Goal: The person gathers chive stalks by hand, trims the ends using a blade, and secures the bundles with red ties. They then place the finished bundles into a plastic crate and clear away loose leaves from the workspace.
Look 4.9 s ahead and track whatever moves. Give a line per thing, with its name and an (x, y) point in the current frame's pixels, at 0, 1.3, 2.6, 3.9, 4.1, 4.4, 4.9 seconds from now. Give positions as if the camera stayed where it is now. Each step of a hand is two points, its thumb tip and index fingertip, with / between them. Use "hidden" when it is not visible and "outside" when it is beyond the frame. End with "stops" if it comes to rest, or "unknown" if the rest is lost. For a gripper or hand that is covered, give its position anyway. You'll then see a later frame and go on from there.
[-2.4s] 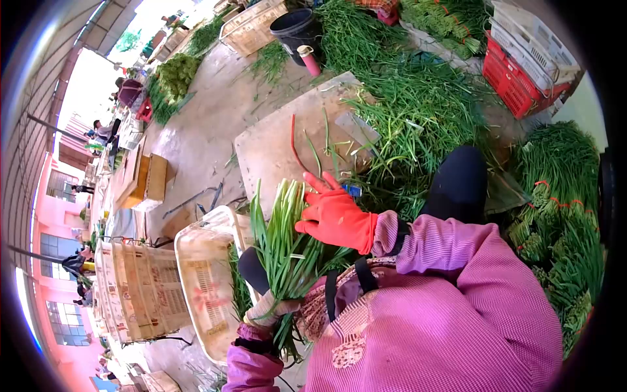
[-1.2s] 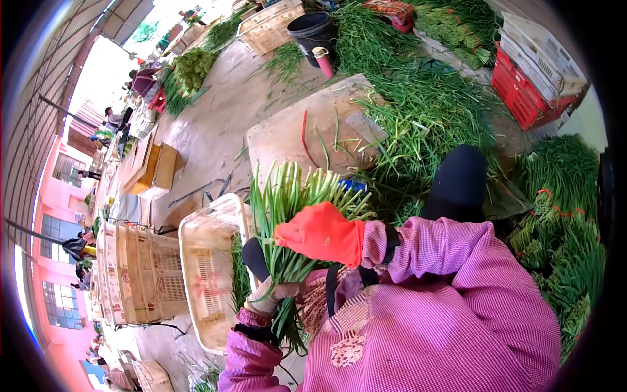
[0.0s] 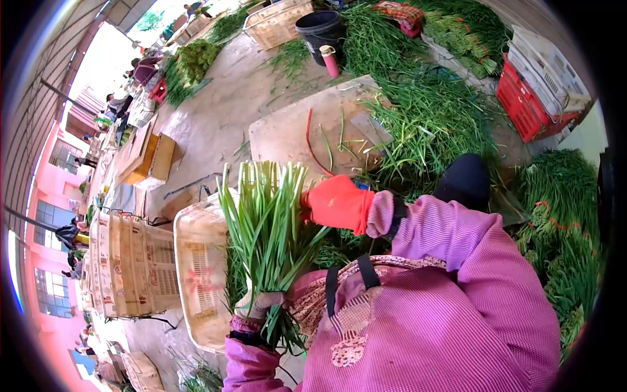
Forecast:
bunch of green chives: (266, 240) (273, 239) (262, 235) (268, 229) (271, 228) (266, 234) (273, 230)
left hand: (281, 296)/(285, 279) (278, 298)/(286, 277) (267, 287)/(276, 275) (267, 280)/(277, 281) (271, 283)/(282, 279) (268, 285)/(278, 279) (275, 283)/(284, 279)
right hand: (309, 216)/(317, 204) (334, 174)/(324, 177) (370, 142)/(368, 150) (337, 184)/(333, 190) (329, 180)/(319, 185) (387, 122)/(379, 125) (331, 184)/(326, 185)

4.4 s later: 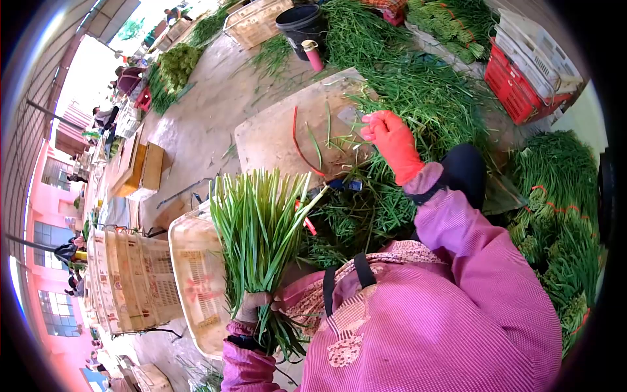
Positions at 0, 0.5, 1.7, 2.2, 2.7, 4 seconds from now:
bunch of green chives: (258, 243) (265, 239) (329, 261) (338, 260) (344, 257) (345, 249)
left hand: (265, 295)/(275, 288) (271, 293)/(280, 287) (323, 330)/(310, 300) (337, 260)/(319, 227) (328, 257)/(327, 245) (330, 254)/(337, 244)
right hand: (374, 118)/(366, 121) (320, 187)/(315, 189) (309, 218)/(281, 236) (327, 211)/(307, 234) (334, 233)/(341, 206) (342, 227)/(342, 211)

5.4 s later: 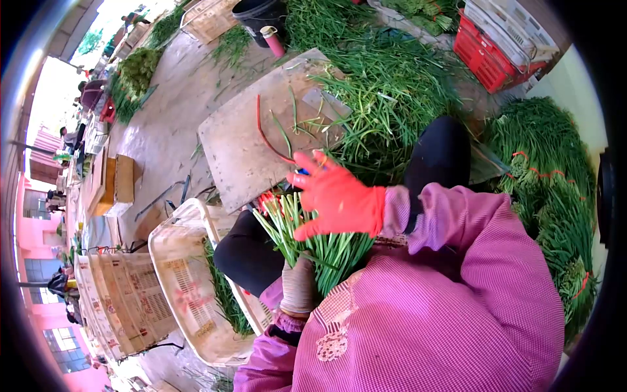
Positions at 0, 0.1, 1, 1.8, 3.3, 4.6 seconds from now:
left hand: (309, 251)/(309, 235) (306, 253)/(305, 239) (317, 251)/(309, 240) (298, 250)/(311, 240) (348, 274)/(291, 234) (302, 256)/(309, 246)
right hand: (302, 227)/(312, 206) (307, 233)/(316, 219) (295, 220)/(299, 209) (312, 235)/(313, 224) (315, 188)/(312, 183) (314, 230)/(338, 226)

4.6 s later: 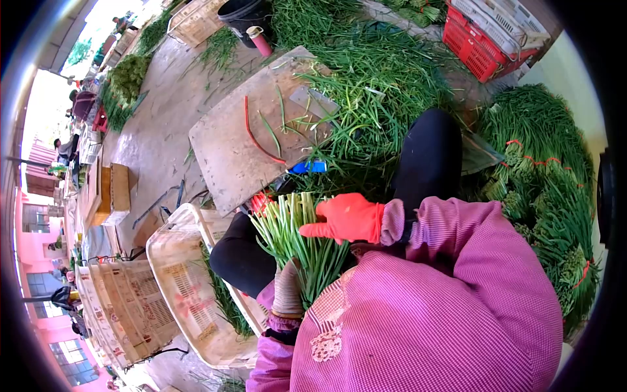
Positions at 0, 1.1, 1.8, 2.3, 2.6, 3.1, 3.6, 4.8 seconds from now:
left hand: (295, 256)/(302, 245) (293, 256)/(308, 246) (290, 258)/(310, 245) (283, 259)/(304, 245) (277, 262)/(298, 248) stops
right hand: (303, 230)/(328, 225) (330, 106)/(331, 98) (330, 118)/(335, 110) (307, 164)/(312, 165) (332, 181)/(339, 175) (301, 202)/(313, 209) (311, 200)/(310, 205) (343, 90)/(339, 93)

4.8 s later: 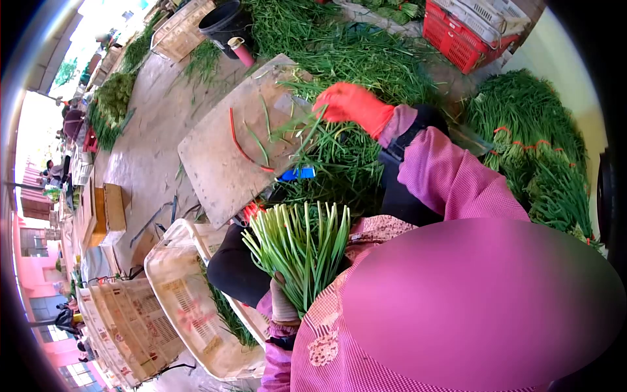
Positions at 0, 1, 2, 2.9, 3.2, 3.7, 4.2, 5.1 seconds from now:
left hand: (273, 270)/(291, 256) (317, 270)/(291, 243) (315, 271)/(279, 249) (302, 273)/(306, 253) (304, 272)/(306, 254) (304, 271)/(306, 254) (276, 271)/(302, 254) (314, 274)/(294, 248)
right hand: (324, 95)/(320, 98) (286, 203)/(283, 205) (268, 211)/(264, 202) (327, 228)/(328, 224) (328, 227)/(330, 226) (324, 136)/(322, 141) (303, 238)/(304, 234) (308, 204)/(301, 217)

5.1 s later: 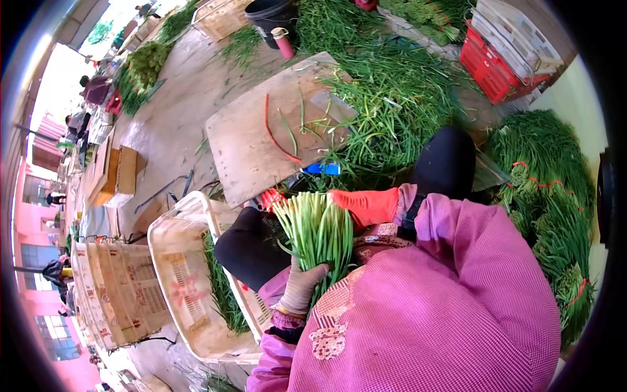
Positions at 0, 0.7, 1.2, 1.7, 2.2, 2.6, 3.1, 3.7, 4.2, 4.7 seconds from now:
bunch of green chives: (321, 240) (315, 241) (318, 241) (314, 213) (329, 71) (233, 200) (267, 209) (296, 219) (308, 221) (318, 223)
left hand: (327, 266)/(311, 237) (332, 270)/(310, 239) (319, 253)/(296, 228) (293, 263)/(296, 248) (198, 241)/(151, 217) (243, 169)/(189, 156) (214, 191)/(235, 176) (253, 198)/(268, 178) (271, 190)/(281, 178) (284, 193)/(304, 188)
right hand: (334, 195)/(322, 209) (306, 212)/(303, 177) (293, 217)/(280, 189) (293, 138)/(278, 128) (257, 8)/outside (144, 177)/(127, 145) (195, 187)/(171, 161) (254, 178)/(242, 164) (251, 178)/(234, 174) (236, 150)/(235, 145)

